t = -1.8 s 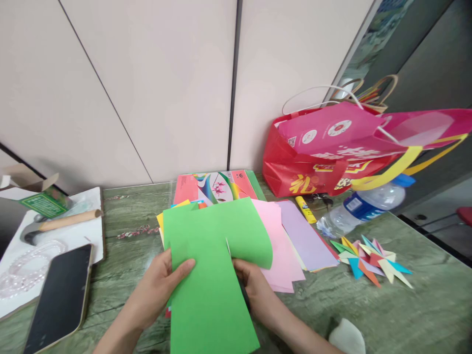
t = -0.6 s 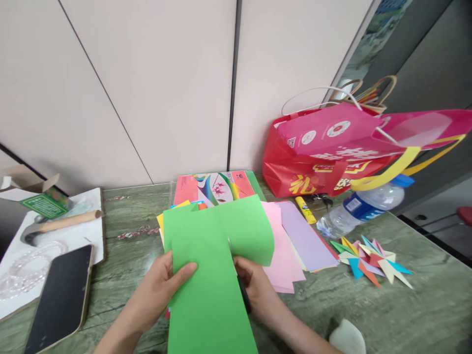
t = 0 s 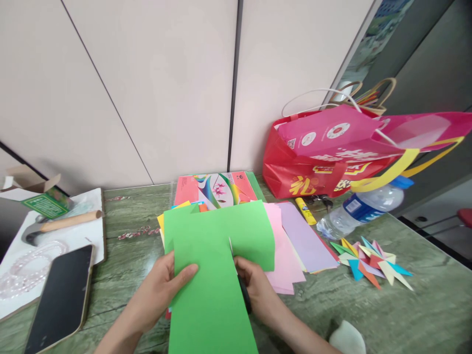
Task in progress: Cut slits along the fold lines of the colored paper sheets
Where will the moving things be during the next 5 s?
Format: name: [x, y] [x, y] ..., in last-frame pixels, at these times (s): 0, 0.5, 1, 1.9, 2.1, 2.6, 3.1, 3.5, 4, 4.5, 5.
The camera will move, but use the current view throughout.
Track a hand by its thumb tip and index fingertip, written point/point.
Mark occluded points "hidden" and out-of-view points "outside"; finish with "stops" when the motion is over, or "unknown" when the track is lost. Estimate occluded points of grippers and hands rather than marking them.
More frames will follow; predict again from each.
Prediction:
right hand: [218, 291]/[218, 275] [217, 293]/[217, 274] [218, 285]/[219, 276] [219, 286]/[220, 269] [219, 287]/[219, 268] [219, 285]/[218, 266] [219, 283]/[219, 268] [221, 277]/[220, 271] [222, 273]/[218, 271] [220, 282]/[218, 272] [219, 279]/[218, 261]

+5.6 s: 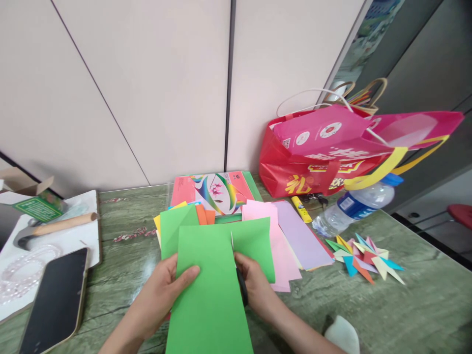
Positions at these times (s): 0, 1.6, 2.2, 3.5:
right hand: [217, 278]/[213, 261] [216, 277]/[214, 262] [215, 277]/[216, 263] [223, 266]/[216, 258]

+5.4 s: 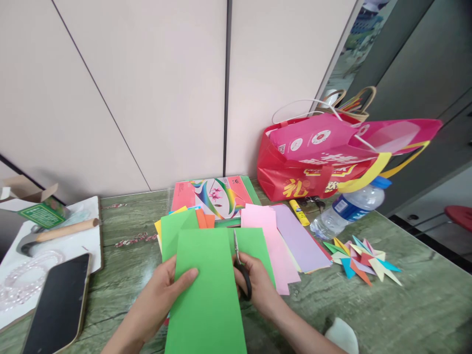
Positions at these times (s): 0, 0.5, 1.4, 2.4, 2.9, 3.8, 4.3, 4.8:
black-handled scissors: hidden [271, 244] [282, 237] [243, 267] [245, 267] [242, 277] [241, 289] [271, 235]
plain green paper sheet: [206, 288] [194, 271] [247, 240] [264, 246] stops
creased green paper square: [170, 234] [175, 245] [181, 262] [194, 265] [201, 267] [220, 277] [206, 272] [225, 271]
left hand: [201, 269]/[205, 257] [188, 250]/[188, 253] [181, 251]/[171, 239] [182, 249]/[178, 248] [186, 250]/[185, 248] [223, 335]/[213, 244] [217, 289]/[216, 260] [207, 293]/[207, 256]

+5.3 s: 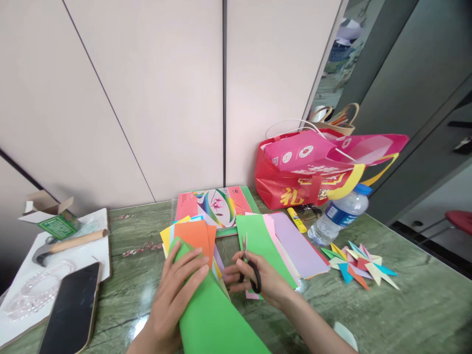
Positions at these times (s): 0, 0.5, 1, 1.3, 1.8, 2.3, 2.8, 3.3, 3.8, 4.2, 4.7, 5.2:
black-handled scissors: [247, 264] [245, 269] [263, 249] [266, 245] [271, 243] [266, 245] [269, 243] [231, 287] [229, 297] [231, 292] [233, 285] [231, 291]
creased green paper square: [210, 310] [221, 309] [216, 264] [221, 258] [220, 249] [213, 237] [211, 233] [184, 217] [195, 222] [205, 228] stops
left hand: [194, 291]/[207, 268] [199, 301]/[224, 285] [175, 246]/[189, 245] [195, 261]/[199, 245] [197, 260]/[200, 255] [196, 257]/[197, 254] [191, 255]/[190, 265] [179, 248]/[177, 250] [187, 251]/[186, 253] [194, 255]/[195, 258] [194, 255]/[193, 260] [193, 253]/[195, 255]
right hand: [238, 260]/[236, 262] [234, 283]/[236, 267] [245, 251]/[253, 244] [249, 247]/[256, 240] [255, 242]/[262, 237] [250, 247]/[257, 239] [255, 241]/[260, 236] [218, 316]/[220, 291] [217, 335]/[215, 294] [221, 321]/[216, 288] [222, 300]/[219, 282] [221, 307]/[214, 287]

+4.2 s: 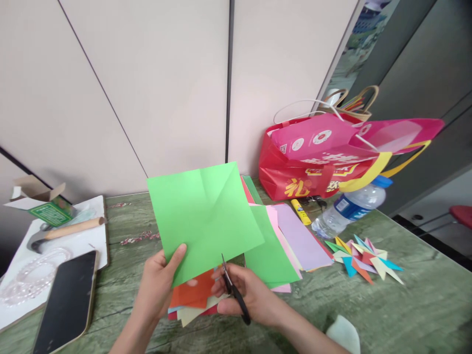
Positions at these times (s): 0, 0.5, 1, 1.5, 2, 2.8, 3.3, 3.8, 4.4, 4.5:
right hand: [221, 318]/[216, 281] [223, 296]/[219, 275] [221, 304]/[213, 280] [224, 300]/[215, 280] stops

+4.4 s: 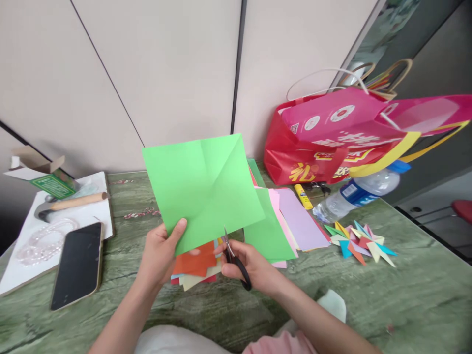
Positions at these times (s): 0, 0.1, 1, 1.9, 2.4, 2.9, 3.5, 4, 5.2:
right hand: [221, 271]/[217, 256] [222, 270]/[217, 255] [222, 268]/[218, 255] [219, 267]/[220, 257] [218, 269]/[217, 254] [217, 269]/[218, 256] [218, 273]/[218, 256] [218, 269]/[219, 255] [217, 262]/[221, 258]

